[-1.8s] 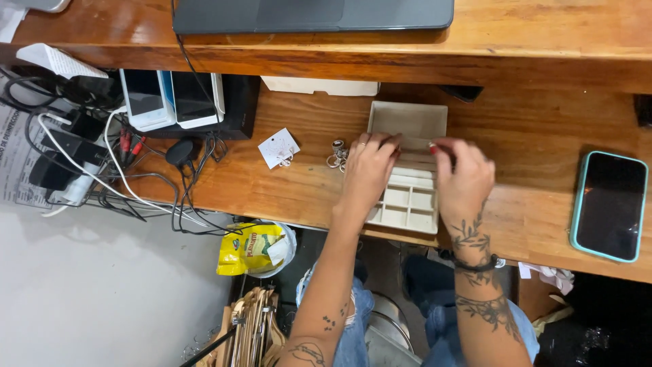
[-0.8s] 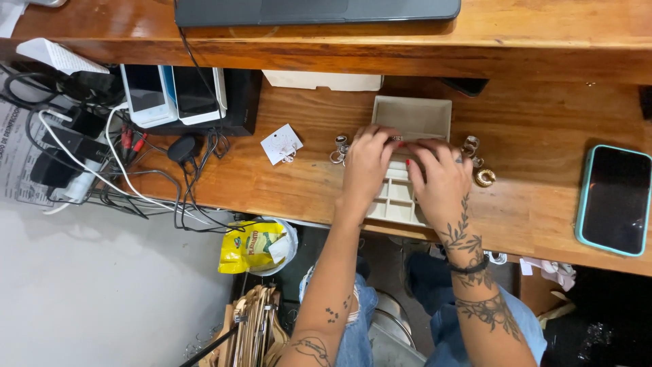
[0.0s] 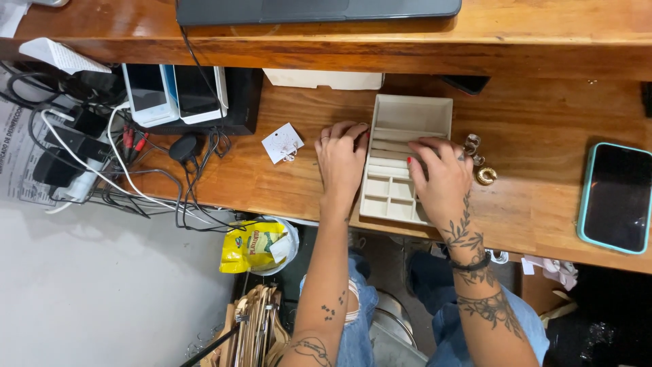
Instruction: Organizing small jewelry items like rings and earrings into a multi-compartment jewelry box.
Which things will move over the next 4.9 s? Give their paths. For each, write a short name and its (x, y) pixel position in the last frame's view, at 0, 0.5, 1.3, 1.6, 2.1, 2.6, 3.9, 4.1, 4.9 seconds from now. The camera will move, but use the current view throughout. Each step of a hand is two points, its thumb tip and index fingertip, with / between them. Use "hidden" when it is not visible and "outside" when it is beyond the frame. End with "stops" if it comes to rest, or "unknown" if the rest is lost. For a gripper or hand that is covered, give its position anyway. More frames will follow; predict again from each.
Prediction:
silver ring with small stones: hidden hidden hidden (358, 166) (359, 162) (358, 160) (367, 136) (369, 136) (392, 136)
slim silver ring: hidden (461, 176) (461, 176) (461, 176) (465, 176) (461, 176) (462, 163) (465, 154) (465, 148)
left hand: (368, 137)/(368, 129) (346, 153)/(330, 133) (361, 157)/(360, 148) (356, 155)/(353, 144) (356, 168)/(355, 157) (362, 166)/(357, 156) (374, 137)/(369, 126) (376, 138)/(369, 129) (388, 135)/(388, 132)
right hand: (412, 160)/(411, 148) (529, 156)/(521, 137) (457, 160)/(464, 144) (473, 163)/(476, 145) (462, 178)/(467, 168) (462, 177)/(461, 172) (467, 166)/(464, 160) (467, 156)/(467, 150) (466, 153)/(472, 137)

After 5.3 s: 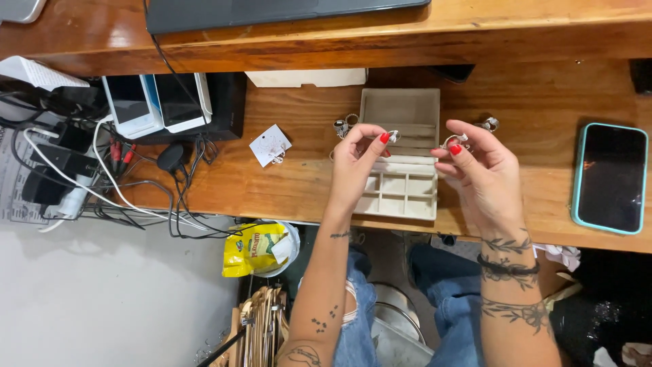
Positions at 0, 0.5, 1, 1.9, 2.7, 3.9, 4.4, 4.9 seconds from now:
silver ring with small stones: (393, 136) (388, 131) (387, 136) (399, 147) hidden (411, 159) (410, 158) (404, 160)
slim silver ring: (454, 143) (455, 153) hidden hidden (445, 151) (422, 160) stops
left hand: (385, 136)/(386, 132) (383, 135)/(386, 134) (393, 141)/(389, 142) (397, 147)/(399, 141) (399, 165)/(398, 163) (402, 164)/(404, 166) (401, 163)/(400, 160) (325, 155)/(320, 145)
right hand: (451, 148)/(452, 127) (435, 153)/(439, 142) (426, 156)/(422, 148) (431, 154)/(434, 150) (439, 153)/(440, 137) (426, 164)/(419, 160) (428, 160)/(424, 153) (488, 145)/(499, 138)

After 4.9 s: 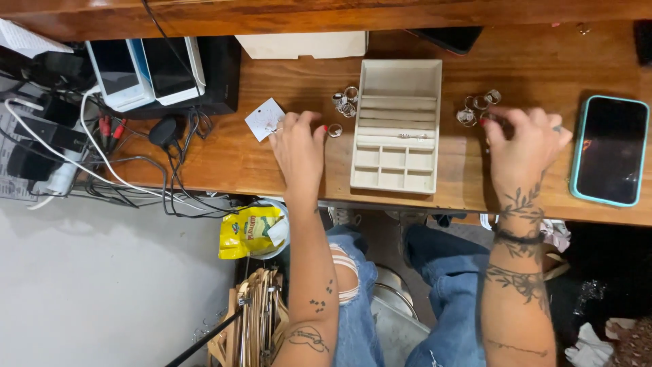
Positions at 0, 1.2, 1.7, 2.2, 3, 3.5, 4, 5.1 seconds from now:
silver ring with pink stone: (334, 131) (371, 129) (375, 130) (372, 132) stops
silver ring with clear stone: hidden hidden hidden hidden (345, 105) (345, 105) hidden (337, 91)
silver solitaire ring: hidden (486, 116) (486, 116) (486, 116) (486, 116) (481, 123) (486, 108) (446, 115)
left hand: (321, 129)/(317, 119) (369, 127)/(370, 128) (371, 132)/(373, 135) (370, 125)/(368, 123) (347, 114)/(328, 98) (351, 111)/(338, 101) (343, 117)/(349, 98) (337, 89)/(339, 91)
right hand: (487, 119)/(499, 112) (396, 130)/(394, 124) (386, 129)/(385, 134) (445, 104)/(438, 86) (497, 122)/(504, 116) (492, 126)/(492, 120) (495, 110)/(496, 112) (451, 116)/(445, 104)

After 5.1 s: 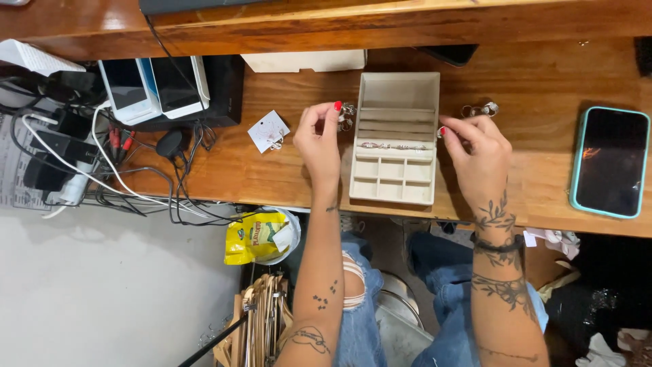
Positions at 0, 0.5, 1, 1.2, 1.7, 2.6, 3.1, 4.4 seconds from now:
silver ring with clear stone: (337, 106) (398, 114) (397, 132) (397, 136) (398, 135) (404, 138) hidden hidden
silver solitaire ring: (442, 131) (431, 134) (421, 137) (412, 139) (414, 137) hidden hidden hidden
left hand: (337, 105)/(339, 107) (393, 125)/(391, 122) (394, 131)/(393, 129) (395, 136)/(394, 135) (393, 139)/(394, 137) (398, 139)/(398, 139) (408, 138)/(407, 139) (407, 135)/(404, 136)
right hand: (450, 130)/(444, 118) (430, 136)/(434, 122) (422, 139)/(419, 127) (419, 142)/(415, 132) (422, 141)/(417, 135) (417, 140)/(417, 137) stops

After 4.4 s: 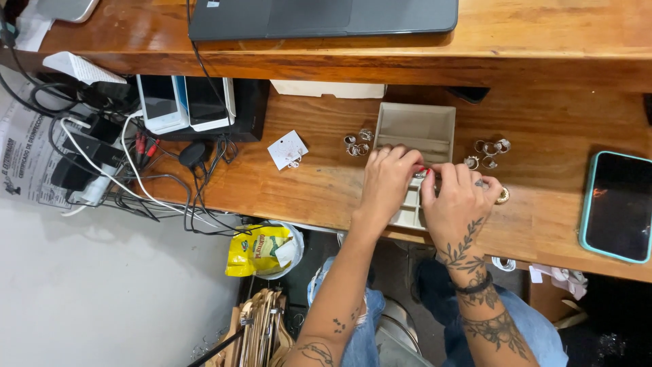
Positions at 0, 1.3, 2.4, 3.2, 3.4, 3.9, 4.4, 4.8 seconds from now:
silver ring with square stone: hidden hidden (365, 148) (366, 143) (368, 141) (371, 142) (403, 158) (389, 158)
silver ring with small gem: (489, 163) hidden (491, 160) (481, 161) (465, 161) (445, 165) (426, 162) (411, 161)
left hand: (422, 165)/(419, 166) (422, 162)/(417, 161) (337, 142)/(340, 137) (368, 148)/(352, 149) (366, 143)/(349, 144) (372, 147)/(366, 143) (400, 162)/(399, 158) (386, 161)/(383, 158)
right hand: (433, 172)/(435, 173) (449, 167)/(451, 158) (486, 164)/(495, 147) (488, 158)/(490, 153) (472, 161)/(473, 158) (453, 164)/(450, 156) (433, 163)/(438, 143) (416, 160)/(412, 155)

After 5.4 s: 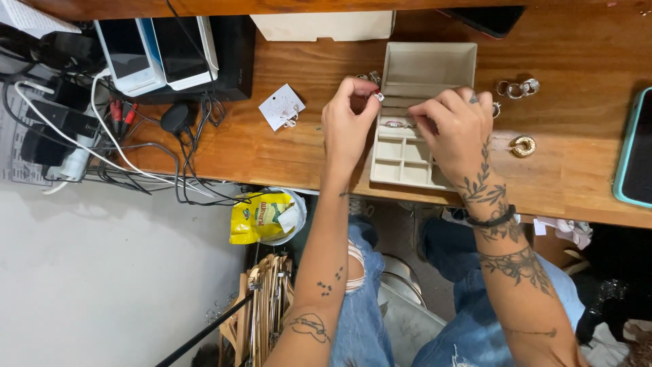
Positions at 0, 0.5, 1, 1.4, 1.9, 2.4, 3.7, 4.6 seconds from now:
silver ring with square stone: (379, 97) (385, 101) (390, 104) (395, 107) (393, 112) (392, 117) hidden (396, 114)
left hand: (377, 98)/(375, 89) (390, 108)/(391, 107) (386, 107)/(390, 113) (394, 105)/(392, 116) (386, 116)/(392, 116) (388, 117)/(393, 115) (420, 116)/(418, 116) (346, 69)/(349, 55)
right hand: (417, 112)/(415, 114) (415, 113)/(415, 118) (416, 114)/(414, 115) (415, 114)/(414, 115) (414, 113)/(412, 114) (413, 113)/(410, 115) (480, 85)/(477, 77) (486, 109)/(498, 97)

